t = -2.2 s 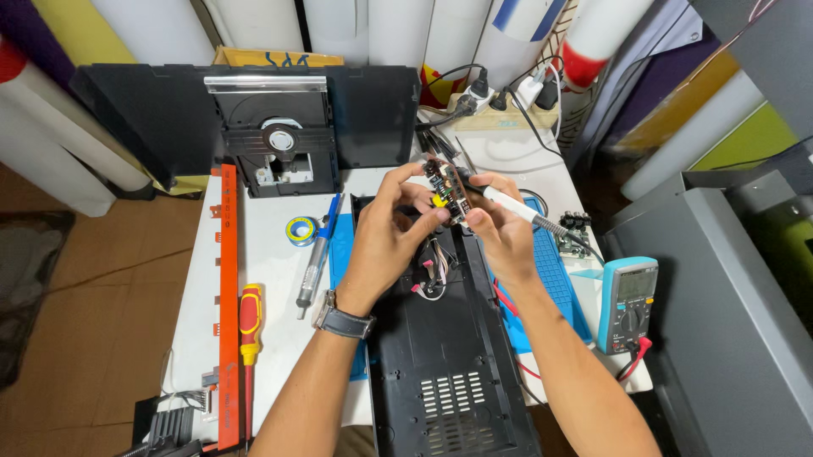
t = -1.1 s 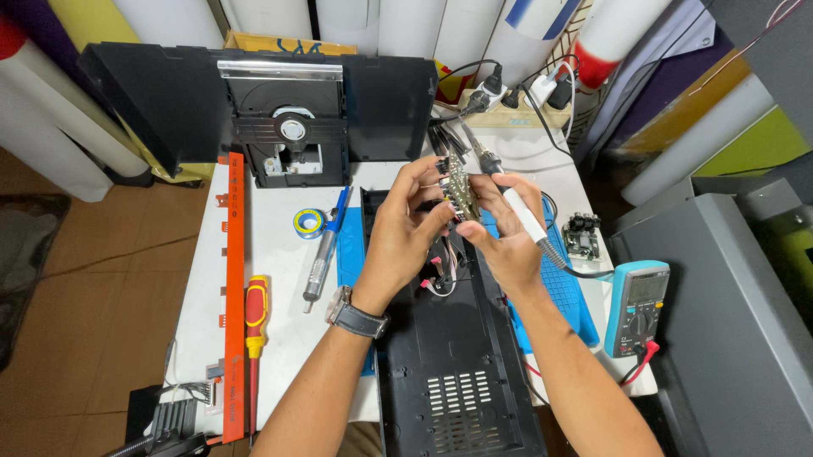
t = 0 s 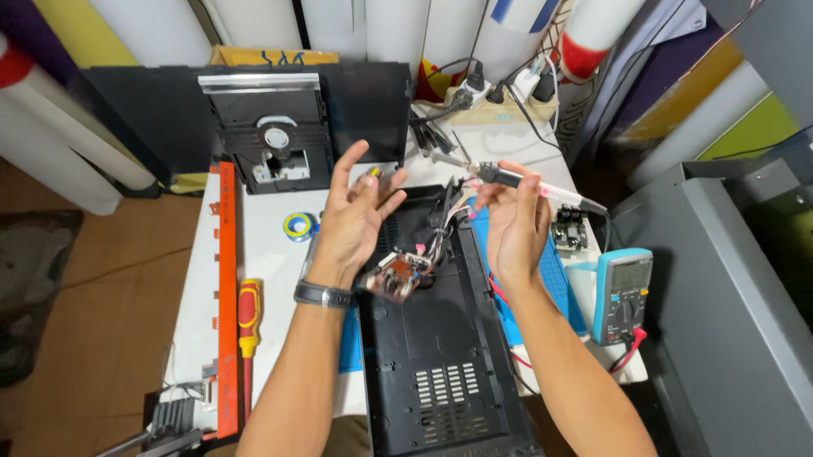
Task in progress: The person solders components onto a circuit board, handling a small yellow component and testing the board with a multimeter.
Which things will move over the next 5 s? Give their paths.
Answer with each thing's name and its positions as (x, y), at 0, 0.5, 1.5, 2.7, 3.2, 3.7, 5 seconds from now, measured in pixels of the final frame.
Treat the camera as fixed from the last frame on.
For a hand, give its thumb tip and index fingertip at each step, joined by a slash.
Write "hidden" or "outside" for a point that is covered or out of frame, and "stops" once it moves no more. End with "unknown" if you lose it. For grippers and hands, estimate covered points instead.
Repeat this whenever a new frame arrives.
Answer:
green and brown circuit board with wires: (398, 274) (411, 322) (411, 322) (434, 318) (427, 307) (349, 204) (382, 186)
white-handled soldering iron: (518, 182) (516, 177) (490, 183) (535, 172) (540, 171) (505, 180) (491, 183)
small yellow and black component: (375, 173) (391, 176) (447, 192) (496, 170) (503, 167) (475, 183) (464, 188)
left hand: (373, 177)/(364, 146) (386, 189)/(389, 163) (431, 231)/(429, 195) (422, 284)/(423, 274) (422, 280)/(424, 272) (358, 187)/(382, 174) (332, 164)/(415, 169)
right hand: (537, 179)/(504, 166) (522, 179)/(511, 154) (452, 209)/(478, 172) (489, 187)/(517, 157) (494, 182)/(519, 157) (468, 195)/(500, 162) (461, 198)/(483, 166)

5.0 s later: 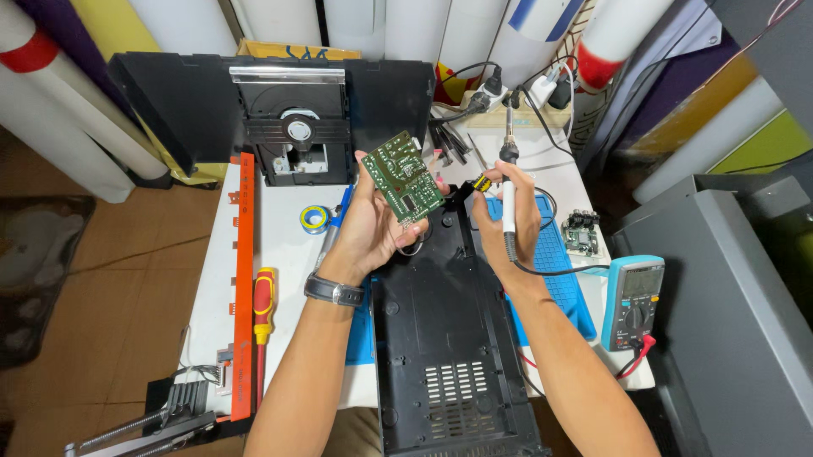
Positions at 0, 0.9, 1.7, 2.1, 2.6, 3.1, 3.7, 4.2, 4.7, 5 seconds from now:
green and brown circuit board with wires: (403, 176) (407, 168) (406, 178) (405, 177) (405, 177) (384, 167) (449, 233) (461, 220) stops
white-handled soldering iron: (508, 179) (532, 181) (518, 194) (515, 195) (511, 198) (531, 191) (547, 174) stops
small yellow and black component: (483, 183) (457, 211) stops
left hand: (355, 153)/(435, 162) (360, 150)/(425, 145) (369, 148)/(425, 178) (369, 147)/(425, 175) (367, 146)/(428, 175) (343, 139)/(407, 170) (462, 257)/(434, 231) (470, 261)/(452, 195) (469, 258)/(449, 193) (469, 254)/(445, 191)
right hand: (477, 193)/(502, 162) (524, 189)/(530, 155) (524, 189)/(515, 181) (518, 193)/(513, 183) (515, 196)/(511, 183) (537, 192)/(530, 176) (556, 177)/(550, 156) stops

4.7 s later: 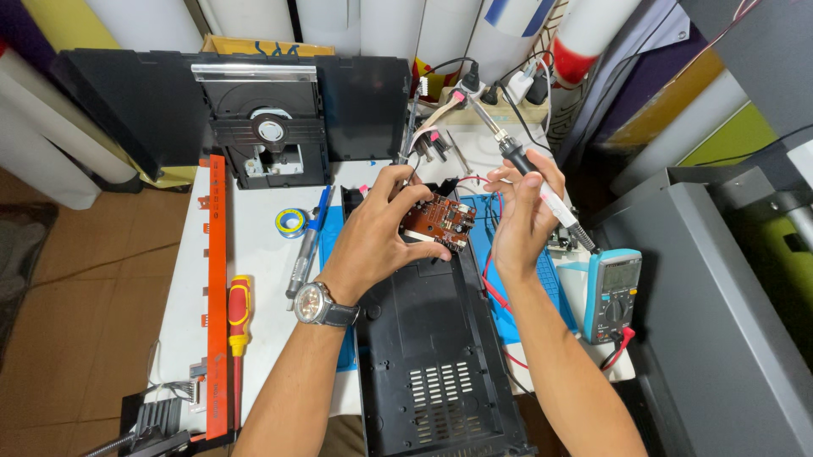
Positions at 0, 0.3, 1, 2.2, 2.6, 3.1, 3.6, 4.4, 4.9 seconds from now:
green and brown circuit board with wires: (437, 220) (435, 218) (406, 179) (445, 231) (436, 200) (406, 163) (392, 153) stops
white-handled soldering iron: (530, 173) (531, 173) (531, 174) (512, 176) (512, 175) (512, 185) (498, 188) stops
left hand: (449, 262)/(427, 195) (449, 257)/(422, 193) (364, 163)/(424, 183) (430, 214)/(447, 234) (415, 203)/(428, 195) (387, 177)/(393, 150) (373, 166)/(375, 138) stops
right hand: (534, 179)/(531, 154) (534, 179)/(533, 153) (533, 180)/(533, 152) (502, 178)/(508, 149) (499, 184)/(503, 155) (512, 190)/(506, 157) (502, 189)/(491, 174) (490, 190)/(481, 174) (498, 190)/(486, 176)

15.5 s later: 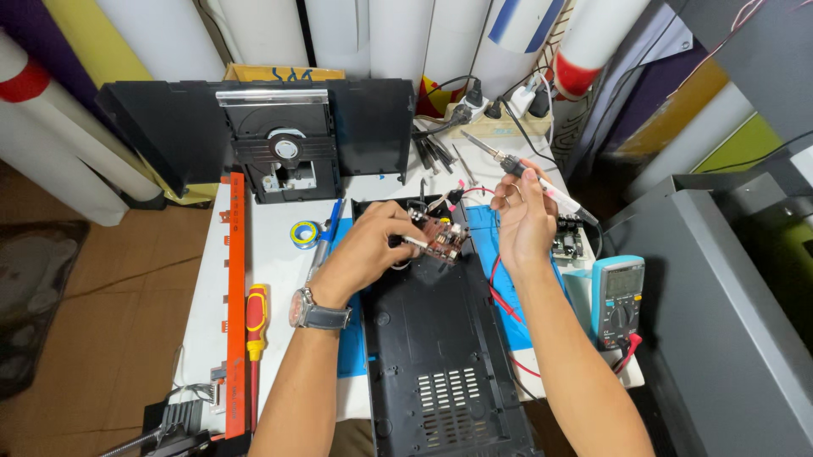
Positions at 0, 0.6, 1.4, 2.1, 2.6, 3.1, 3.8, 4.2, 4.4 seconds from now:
green and brown circuit board with wires: (434, 237) (413, 268) stops
white-handled soldering iron: (531, 176) (526, 181) (543, 161) (504, 65) (505, 56) stops
small yellow and black component: (445, 222) (447, 223) (429, 178) (426, 86) (432, 92) (431, 99) (428, 102) (430, 94) (429, 96)
left hand: (415, 253)/(422, 240) (441, 232)/(440, 224) (427, 189)/(422, 178) (421, 118)/(420, 74) (424, 118)/(417, 89) (422, 126)/(416, 99) (417, 121)/(415, 98) (417, 116)/(416, 98) (415, 114)/(415, 97)
right hand: (532, 173)/(524, 161) (530, 177)/(517, 171) (550, 153)/(542, 157) (507, 70)/(508, 56) (452, 114)/(506, 65) (445, 122)/(508, 60) (444, 110)/(458, 60) (448, 108)/(503, 57) (444, 109)/(501, 58)

